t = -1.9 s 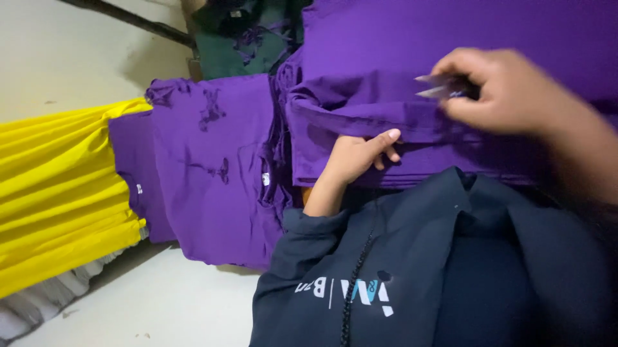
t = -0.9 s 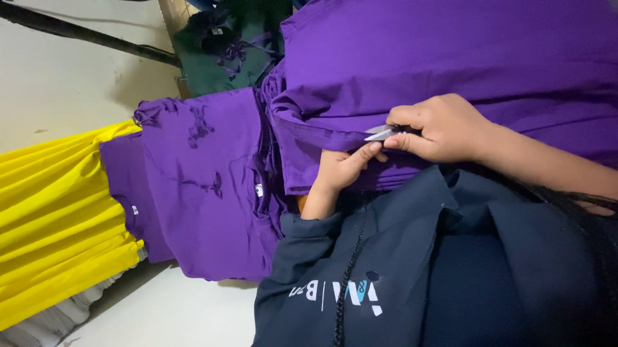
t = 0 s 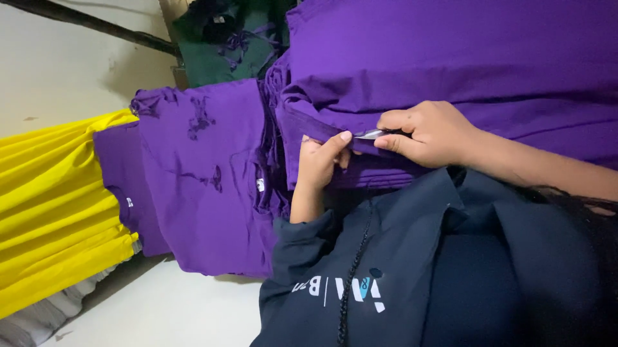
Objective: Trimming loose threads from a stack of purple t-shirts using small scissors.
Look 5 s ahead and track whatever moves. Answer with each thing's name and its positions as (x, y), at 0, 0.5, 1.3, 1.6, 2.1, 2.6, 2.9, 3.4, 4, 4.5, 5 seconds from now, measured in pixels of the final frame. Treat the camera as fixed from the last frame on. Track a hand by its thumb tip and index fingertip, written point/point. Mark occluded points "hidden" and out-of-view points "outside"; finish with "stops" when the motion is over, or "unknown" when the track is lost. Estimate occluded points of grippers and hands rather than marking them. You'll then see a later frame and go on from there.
small thread snips: (380, 134) (382, 129) (383, 126) (384, 124) (368, 121) (370, 117) (373, 116) (375, 115) stops
purple t-shirt: (446, 66) (447, 65) (439, 64) (440, 63) (442, 61) (436, 59) (440, 59) (440, 58) (492, 44) (466, 48) (451, 58)
left hand: (351, 133)/(349, 159) (365, 136)/(357, 150) (377, 133)/(374, 121) (386, 140)/(385, 122) (364, 137)/(366, 138) (340, 122)/(348, 133) (346, 123)/(354, 129) (361, 122)/(366, 127) (364, 129)/(360, 115) (373, 129)/(362, 107) (363, 133)/(358, 119)
right hand: (379, 141)/(376, 131) (379, 136)/(387, 132) (376, 131)/(379, 129) (378, 129)/(381, 127) (361, 131)/(364, 121) (366, 123)/(366, 117) (366, 123)/(367, 115) (368, 122)/(369, 114) (373, 125)/(369, 104) (371, 122)/(377, 109) (372, 120)/(373, 111)

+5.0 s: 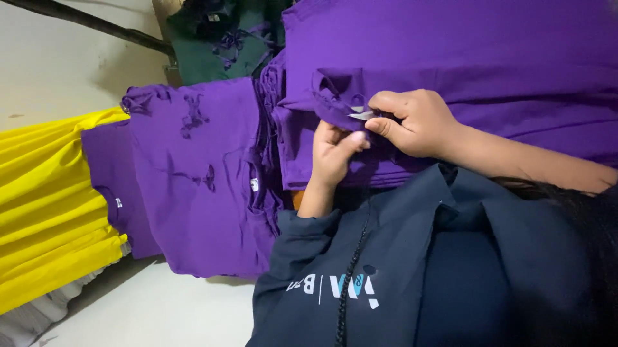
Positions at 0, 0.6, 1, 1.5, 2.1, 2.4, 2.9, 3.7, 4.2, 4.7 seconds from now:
left hand: (357, 133)/(353, 119) (344, 120)/(353, 120) (350, 119)/(360, 124) (358, 121)/(365, 131) (360, 122)/(367, 130) (365, 121)/(371, 132) (369, 123)/(372, 138) (366, 124)/(375, 130) (374, 128)/(378, 131) (370, 129)/(369, 141)
right hand: (367, 120)/(367, 112) (363, 121)/(366, 115) (361, 123)/(367, 110) (365, 122)/(370, 110) (367, 119)/(370, 110) (368, 118)/(371, 110) (365, 122)/(373, 106) (368, 123)/(379, 105) (366, 125)/(378, 108) (480, 43)/(462, 49)

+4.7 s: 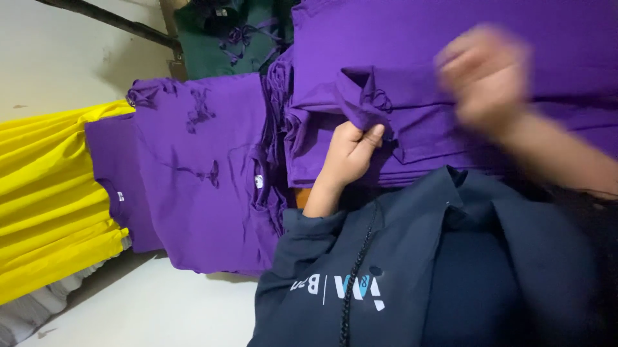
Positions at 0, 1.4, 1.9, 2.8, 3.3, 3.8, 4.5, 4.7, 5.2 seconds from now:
purple t-shirt: (451, 58) (478, 70) (566, 31) (610, 13) outside outside outside outside (568, 10)
left hand: (380, 128)/(379, 141) (397, 131)/(386, 59) outside outside outside outside outside outside outside
right hand: (496, 44)/(477, 49) outside outside outside outside outside outside outside outside

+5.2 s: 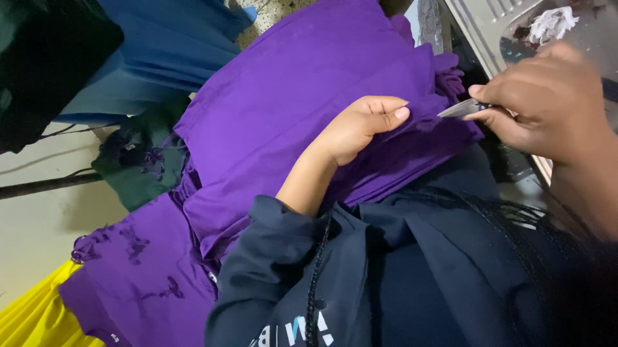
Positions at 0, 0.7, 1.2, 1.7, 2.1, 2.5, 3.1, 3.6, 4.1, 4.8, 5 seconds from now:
small thread snips: (473, 106) (462, 105) (451, 107) (438, 113) (436, 116) (424, 123) (413, 133) (407, 140) (389, 147) (376, 156) (364, 160)
purple t-shirt: (312, 101) (313, 101) (315, 100) (309, 105) (305, 107) (305, 107) (303, 108) (298, 109) (290, 112) (281, 117) (280, 119)
left hand: (409, 114)/(417, 124) (414, 117)/(431, 122) (414, 116)/(430, 123) (409, 109)/(426, 125) (407, 110)/(414, 127) (403, 108)/(422, 113) (400, 127)/(414, 110) (390, 130)/(401, 105) (372, 143)/(383, 129) (368, 144)/(377, 132) (362, 142)/(374, 124)
right hand: (470, 106)/(477, 96) (459, 116)/(470, 91) (451, 118)/(454, 90) (433, 116)/(443, 102) (435, 110)/(441, 102) (424, 117)/(433, 112) (422, 119)/(424, 123) (409, 126)/(414, 133) (393, 137)/(398, 139) (380, 142)/(386, 147) (369, 143)/(374, 150)

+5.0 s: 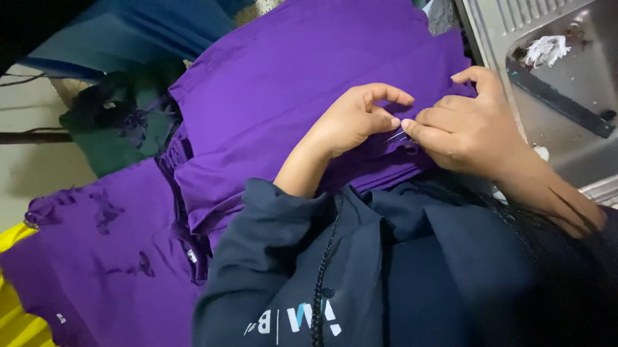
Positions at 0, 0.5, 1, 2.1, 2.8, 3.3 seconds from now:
small thread snips: (402, 137) (391, 139) (375, 149) (368, 145) (362, 149) (357, 153)
purple t-shirt: (313, 85) (308, 86) (299, 95) (288, 99) stops
left hand: (396, 122)/(411, 104) (374, 134)/(385, 120) (369, 135)/(379, 124) (355, 135)/(362, 122) stops
right hand: (411, 120)/(413, 128) (399, 126)/(405, 131) (379, 134)/(387, 140) (368, 133)/(378, 133) (365, 133)/(368, 138) (354, 142)/(366, 144)

